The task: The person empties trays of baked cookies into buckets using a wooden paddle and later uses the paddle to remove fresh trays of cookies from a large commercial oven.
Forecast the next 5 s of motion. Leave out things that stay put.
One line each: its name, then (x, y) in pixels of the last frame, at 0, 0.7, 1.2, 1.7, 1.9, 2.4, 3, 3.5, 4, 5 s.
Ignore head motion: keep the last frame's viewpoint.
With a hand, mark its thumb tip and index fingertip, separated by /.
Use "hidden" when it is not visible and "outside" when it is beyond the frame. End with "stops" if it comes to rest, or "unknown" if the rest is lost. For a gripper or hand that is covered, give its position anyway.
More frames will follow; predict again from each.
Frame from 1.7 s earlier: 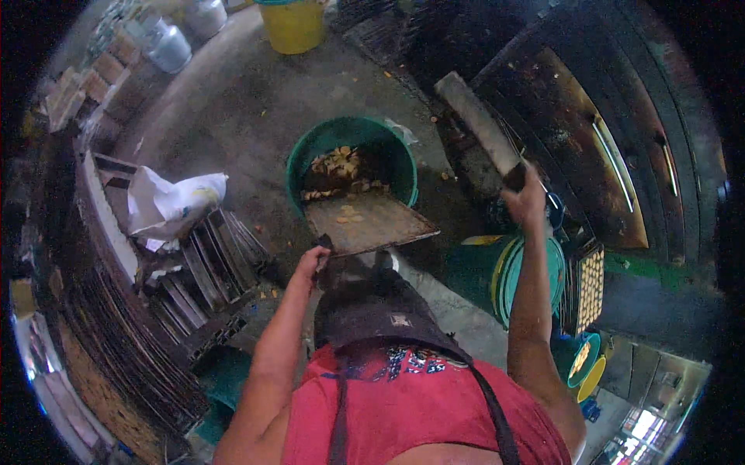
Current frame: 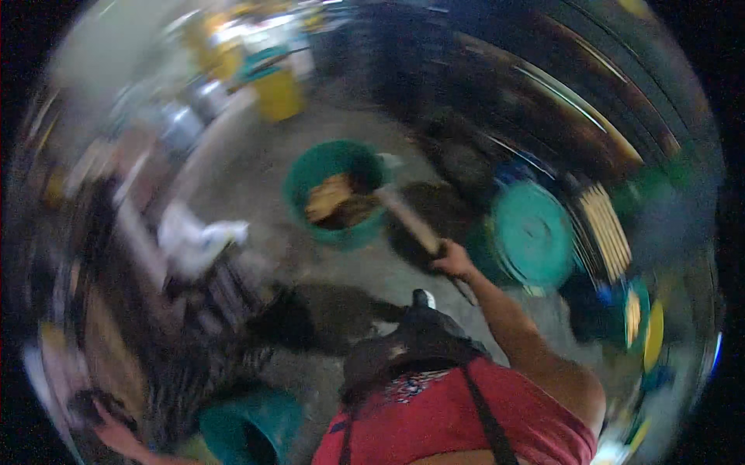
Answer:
long wooden paddle: (424, 235) (599, 291) (591, 278) (607, 269) (616, 254) (507, 208) (442, 199) (403, 240) (383, 160) (406, 152)
dark rag: (95, 408) (519, 261) (562, 269) (546, 239) (505, 255) (361, 288) (326, 261) (317, 257) (300, 251) (189, 435)
metal cookie tray: (605, 230) (605, 230) (591, 222) (583, 212) (547, 202) (383, 216) (349, 213) (337, 214) (333, 210) (142, 291)
left hand: (103, 421)/(89, 411) (523, 250)/(514, 255) (565, 263)/(560, 270) (552, 243)/(548, 238) (516, 253)/(509, 247) (368, 283)/(368, 278) (325, 247)/(333, 248) (317, 246)/(323, 249) (300, 235)/(306, 239) (160, 414)/(160, 416)
right hand: (425, 265)/(430, 243) (590, 284)/(588, 286) (581, 283)/(580, 284) (594, 280)/(596, 276) (597, 267)/(601, 257) (510, 243)/(509, 235) (439, 245)/(434, 234) (429, 252)/(428, 239) (407, 159)/(400, 148) (422, 164)/(422, 154)

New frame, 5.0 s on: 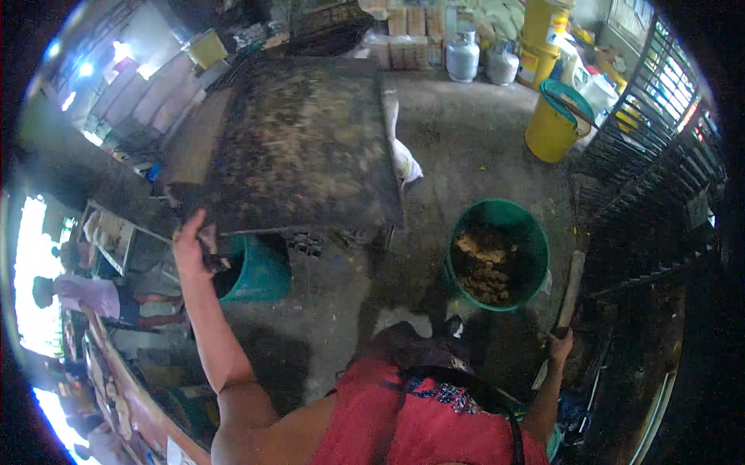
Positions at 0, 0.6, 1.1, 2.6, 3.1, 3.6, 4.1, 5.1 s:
long wooden paddle: (566, 312) (491, 383) outside outside outside outside outside (553, 391)
dark rag: (205, 242) (166, 161) (463, 410) outside (463, 433) (474, 458) outside (414, 357)
metal cookie tray: (305, 145) (257, 117) hidden hidden hidden hidden hidden hidden
metal cookie tray: outside outside outside outside (514, 451) (517, 444) (521, 437) (521, 437)
metal cookie tray: hidden hidden hidden outside outside outside outside (505, 329)
left hand: (208, 212)/(208, 209) (178, 171)/(173, 165) (471, 415)/(468, 399) outside (459, 443)/(465, 434) outside/(470, 460) outside (424, 363)/(431, 353)
right hand: (559, 333)/(569, 328) (461, 407)/(481, 402) outside outside outside outside outside (518, 400)/(536, 391)

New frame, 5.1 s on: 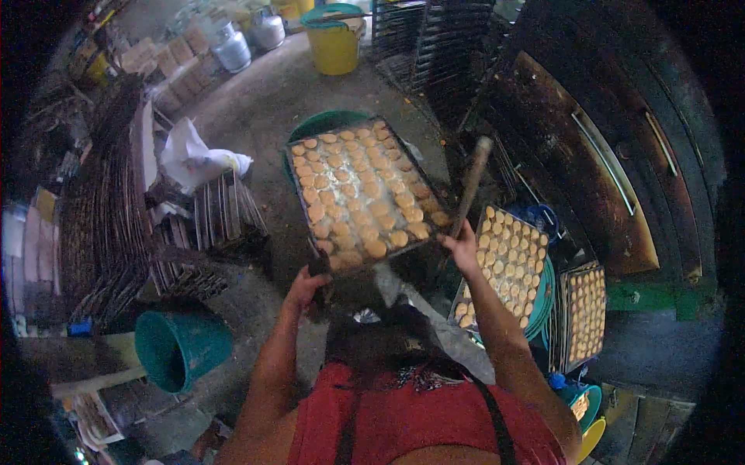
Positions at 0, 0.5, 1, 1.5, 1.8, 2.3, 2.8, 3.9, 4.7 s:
long wooden paddle: (467, 203) (468, 196) (364, 223) (431, 95) (398, 131) (386, 167) (439, 143) (492, 325) (528, 314)
dark rag: (318, 279) (302, 219) (296, 216) (285, 197) (280, 187) (284, 167) (99, 261) (364, 262) (412, 308)
metal cookie tray: (503, 270) (503, 270) (503, 270) (503, 270) (503, 270) (503, 270) (503, 270) (503, 270) (479, 264)
metal cookie tray: (365, 194) (346, 179) (331, 174) (322, 170) (324, 161) (331, 143) (133, 139) hidden hidden
left hand: (329, 276)/(330, 265) (306, 213)/(314, 218) (299, 211)/(302, 215) (291, 193)/(293, 199) (285, 183)/(289, 188) (289, 162)/(292, 170) (89, 228)/(91, 235) (366, 256)/(363, 249) (417, 314)/(416, 303)
right hand: (444, 237)/(453, 217) (426, 220)/(432, 204) (377, 250)/(381, 239) (421, 135)/(440, 116) (410, 139)/(411, 132) (407, 164)/(400, 155) (432, 156)/(440, 149) (476, 345)/(486, 343) (512, 333)/(513, 322)

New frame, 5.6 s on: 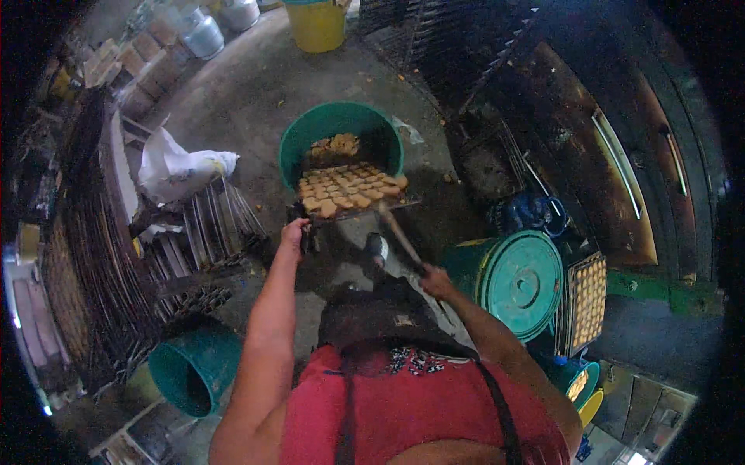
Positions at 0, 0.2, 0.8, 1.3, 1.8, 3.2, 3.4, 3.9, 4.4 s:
long wooden paddle: (407, 249) (481, 201) (446, 154) (457, 104) (404, 185) (345, 212) (373, 257) (479, 342) (526, 367)
dark rag: (303, 227) (302, 226) (304, 229) (298, 210) (293, 201) (76, 395) (114, 384) (365, 275) (486, 328)
metal cookie tray: (352, 189) (355, 193) (350, 191) (342, 186) (346, 185) (64, 294) (64, 294) hidden hidden
left hand: (308, 219)/(312, 224) (308, 218)/(312, 223) (303, 214)/(307, 220) (302, 198)/(305, 206) (300, 196)/(303, 204) (81, 392)/(81, 396) (86, 387)/(87, 386) (359, 282)/(357, 272) (496, 327)/(487, 323)
right hand: (426, 275)/(429, 262) (430, 255)/(433, 237) (454, 191)/(460, 170) (442, 141)/(449, 133) (426, 175)/(426, 165) (360, 245)/(368, 221) (385, 289)/(397, 265) (464, 358)/(478, 357) (509, 376)/(515, 375)

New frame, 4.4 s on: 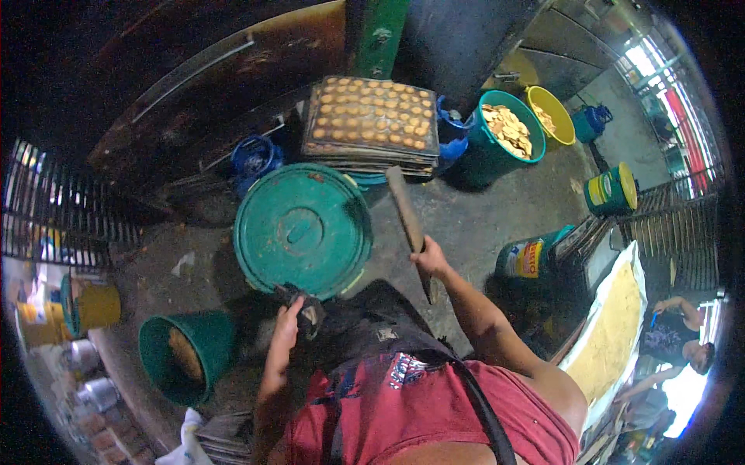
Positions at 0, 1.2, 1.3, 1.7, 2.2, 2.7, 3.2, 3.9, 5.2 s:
long wooden paddle: (411, 227) (397, 181) (396, 193) (303, 279) (182, 299) (210, 333) (165, 329) (150, 279) (287, 332)
dark rag: (303, 309) (351, 221) (334, 261) (293, 405) (232, 414) (216, 408) (203, 417) outside outside
metal cookie tray: (372, 116) (347, 142) (331, 162) (230, 329) (190, 374) (185, 371) (181, 394) (152, 430) hidden
left hand: (300, 301)/(305, 301) (362, 221)/(358, 217) (341, 263)/(338, 256) (287, 403)/(283, 396) (228, 410)/(231, 403) (208, 405)/(211, 401) (200, 414)/(204, 413) outside outside
right hand: (412, 255)/(417, 243) (424, 206)/(419, 186) (425, 214)/(415, 192) (347, 307)/(321, 275) (229, 325)/(214, 316) (229, 349)/(223, 337) (186, 342)/(175, 326) (166, 292)/(158, 279) (323, 342)/(311, 319)

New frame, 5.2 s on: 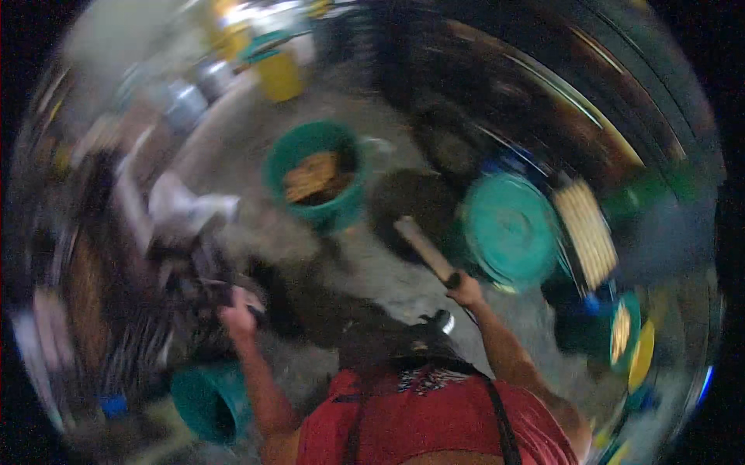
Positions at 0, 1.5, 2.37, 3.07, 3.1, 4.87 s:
long wooden paddle: (435, 263) (579, 281) (590, 307) (605, 250) (606, 253) hidden
dark rag: (236, 300) (552, 267) (465, 259) (537, 298) (540, 298) (464, 221)
metal cookie tray: (585, 232) (570, 228) (500, 230) stops
metal cookie tray: hidden (606, 239) (606, 239) (578, 240) (580, 240) (498, 187)
left hand: (239, 293)/(239, 297) (562, 267)/(558, 268) (472, 266)/(468, 263) (558, 324)/(554, 316) (560, 324)/(556, 317) (464, 217)/(466, 221)
right hand: (448, 296)/(457, 276) (567, 295)/(573, 288) (579, 315)/(583, 313) (607, 268)/(608, 266) (607, 270)/(608, 268) (540, 237)/(537, 231)

